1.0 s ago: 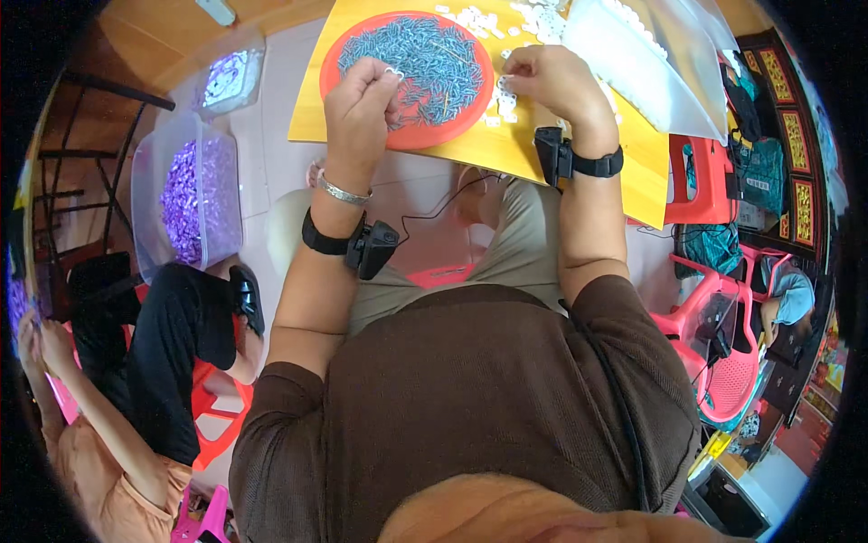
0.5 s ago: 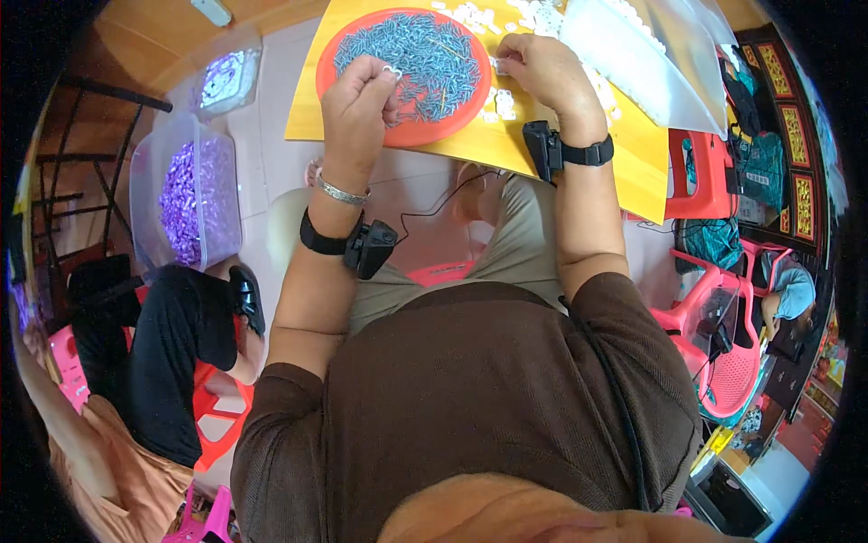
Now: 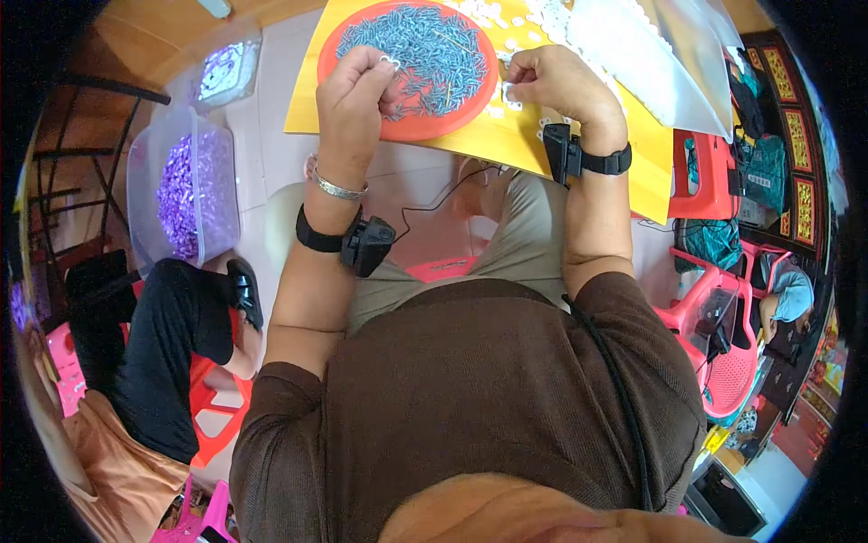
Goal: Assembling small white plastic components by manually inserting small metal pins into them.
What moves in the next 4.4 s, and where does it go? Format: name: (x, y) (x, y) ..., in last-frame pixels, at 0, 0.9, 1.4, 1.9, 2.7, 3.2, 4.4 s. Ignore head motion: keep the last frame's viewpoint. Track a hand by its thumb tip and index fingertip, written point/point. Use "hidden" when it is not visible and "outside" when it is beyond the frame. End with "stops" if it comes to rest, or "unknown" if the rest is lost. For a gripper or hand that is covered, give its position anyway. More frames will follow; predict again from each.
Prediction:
small white plastic clip: (391, 62) (405, 66) (417, 66) (421, 67) (425, 73) (428, 76) (412, 65)
small white round plastic piece: hidden (507, 40) (431, 66) (435, 61) (438, 53) (437, 56) (436, 68)
left hand: (384, 62)/(393, 72) (401, 67)/(406, 80) (410, 68)/(424, 78) (413, 68)/(428, 78) (421, 75)/(425, 90) (424, 81)/(427, 92) (407, 68)/(418, 78)
right hand: (514, 91)/(518, 81) (511, 43)/(502, 32) (439, 75)/(426, 59) (438, 65)/(434, 57) (453, 54)/(447, 46) (452, 56)/(445, 48) (451, 72)/(442, 55)

